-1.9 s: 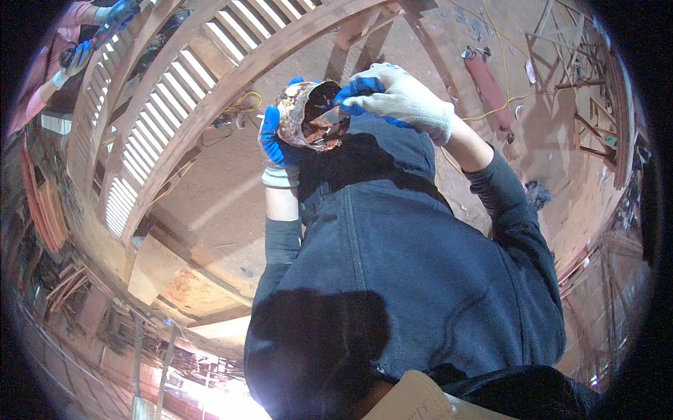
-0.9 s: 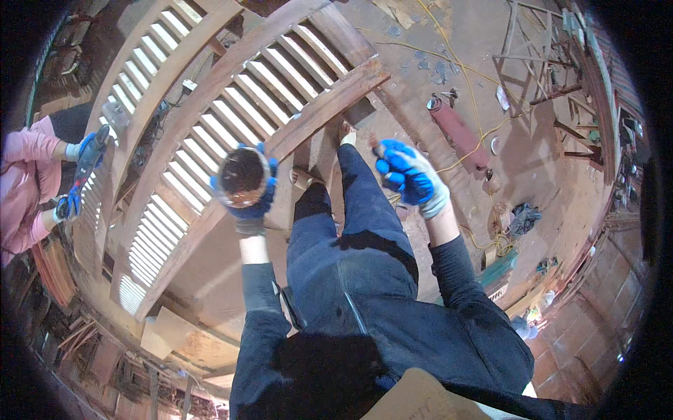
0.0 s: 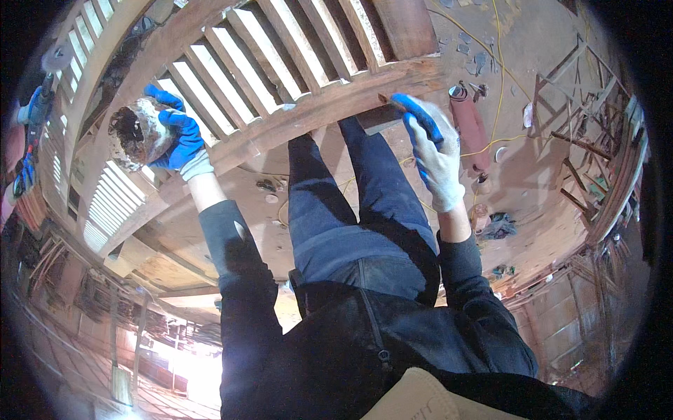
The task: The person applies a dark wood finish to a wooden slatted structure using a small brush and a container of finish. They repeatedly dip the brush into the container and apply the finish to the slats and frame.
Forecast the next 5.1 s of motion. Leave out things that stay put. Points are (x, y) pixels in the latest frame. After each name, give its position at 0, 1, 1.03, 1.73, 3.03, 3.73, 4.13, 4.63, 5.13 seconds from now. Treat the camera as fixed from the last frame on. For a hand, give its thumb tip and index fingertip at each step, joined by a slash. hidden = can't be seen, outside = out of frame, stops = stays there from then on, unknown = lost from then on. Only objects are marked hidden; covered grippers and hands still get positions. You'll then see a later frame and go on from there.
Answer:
small flat applicator tool: (390, 103) (385, 75) (380, 74) (381, 89) (348, 82) (353, 87) (355, 100) (390, 76) outside
right hand: (407, 117)/(403, 97) (398, 110)/(390, 86) (397, 108)/(389, 84) (401, 120)/(392, 91) (370, 122)/(355, 90) (374, 128)/(361, 96) (371, 131)/(360, 101) (411, 89)/(390, 73) outside

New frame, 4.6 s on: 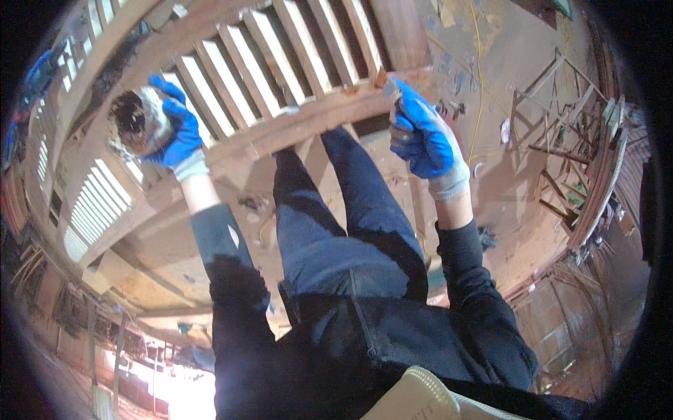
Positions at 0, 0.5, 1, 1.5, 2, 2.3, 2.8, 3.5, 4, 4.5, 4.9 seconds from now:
small flat applicator tool: (387, 86) outside outside outside outside outside outside outside outside outside outside
right hand: (407, 98)/(387, 84) outside (407, 16)/(399, 1) (420, 2)/outside (426, 6)/outside (427, 7)/outside (410, 13)/outside (403, 10)/outside (400, 14)/outside (412, 4)/outside (429, 6)/outside

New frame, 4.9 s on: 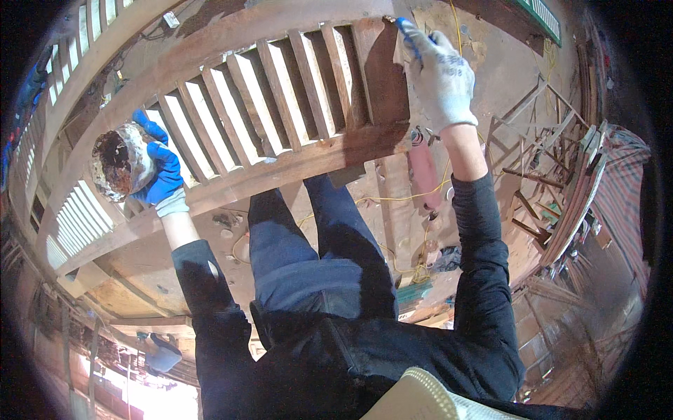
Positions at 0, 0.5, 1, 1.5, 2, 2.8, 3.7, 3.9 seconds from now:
small flat applicator tool: (394, 20) (373, 44) (327, 38) (326, 24) (332, 25) (322, 39) (297, 36) (312, 36)
right hand: (414, 54)/(401, 29) (404, 70)/(387, 45) (363, 64)/(339, 44) (356, 45)/(337, 26) (363, 49)/(343, 27) (358, 63)/(335, 38) (356, 36)/(321, 31) (375, 40)/(343, 34)

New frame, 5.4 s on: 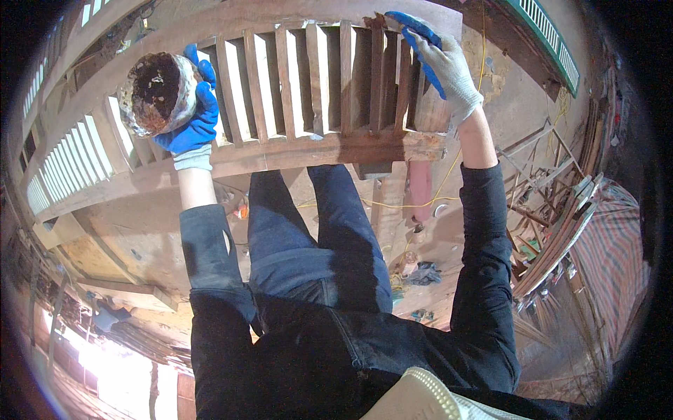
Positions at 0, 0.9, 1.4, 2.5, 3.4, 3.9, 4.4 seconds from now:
stained round container of dark finish: (159, 94) (158, 93) (158, 94) (190, 95) (201, 90) stops
small flat applicator tool: (387, 21) (382, 23) (384, 33) (354, 21) (370, 19) (386, 25) (390, 24)
left hand: (137, 102)/(178, 51) (133, 107)/(178, 50) (134, 107)/(179, 50) (166, 117)/(197, 53) (176, 95)/(199, 46) stops
right hand: (415, 37)/(409, 33) (405, 50)/(391, 24) (415, 64)/(396, 38) (398, 21)/(369, 9) (426, 18)/(389, 17) (428, 19)/(393, 18) (431, 22)/(399, 21)

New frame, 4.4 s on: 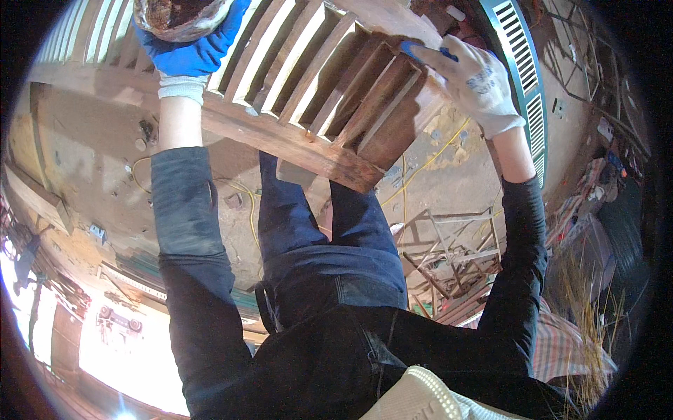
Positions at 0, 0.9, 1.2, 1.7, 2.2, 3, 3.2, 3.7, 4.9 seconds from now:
stained round container of dark finish: (183, 13) (197, 13) (200, 14) (202, 14) (204, 7) (109, 37) (110, 35) (126, 19) (122, 19)
small flat applicator tool: (399, 45) (360, 12) (355, 13) (363, 17) (359, 42) (304, 137) (302, 128) (301, 120) (291, 127)
left hand: (157, 3)/outside (151, 10)/outside (147, 13)/outside (142, 13)/outside (147, 12)/outside (92, 37)/(151, 4) (95, 33)/(147, 1) (98, 24)/outside (95, 22)/outside
right hand: (440, 66)/(409, 47) (406, 38)/(374, 11) (406, 44)/(366, 14) (409, 51)/(371, 19) (400, 71)/(377, 40) (300, 170)/(312, 147) (287, 159)/(302, 134) (284, 157)/(298, 130) (282, 162)/(296, 136)

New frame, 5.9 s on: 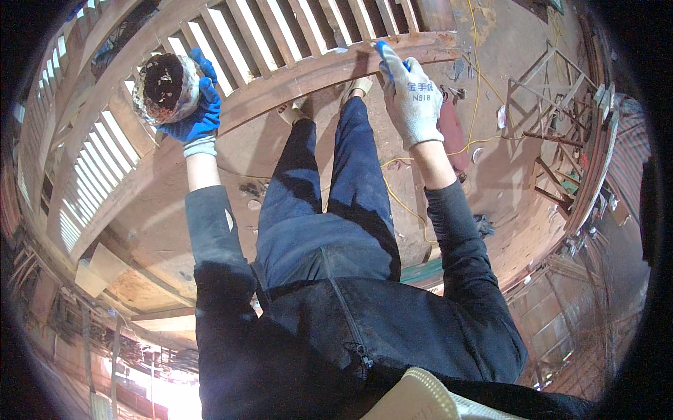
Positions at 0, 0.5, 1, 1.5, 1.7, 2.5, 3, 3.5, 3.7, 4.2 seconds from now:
small flat applicator tool: (374, 45) (363, 60) (346, 52) (340, 60) (348, 51) (350, 50) (340, 64) (324, 61) (324, 60) (317, 68)
right hand: (386, 79)/(379, 49) (384, 87)/(376, 53) (367, 90)/(355, 58) (362, 91)/(347, 62) (364, 86)/(353, 61) (371, 86)/(358, 57) (364, 87)/(352, 60) (351, 97)/(330, 68) (353, 94)/(331, 63) (347, 95)/(329, 65)

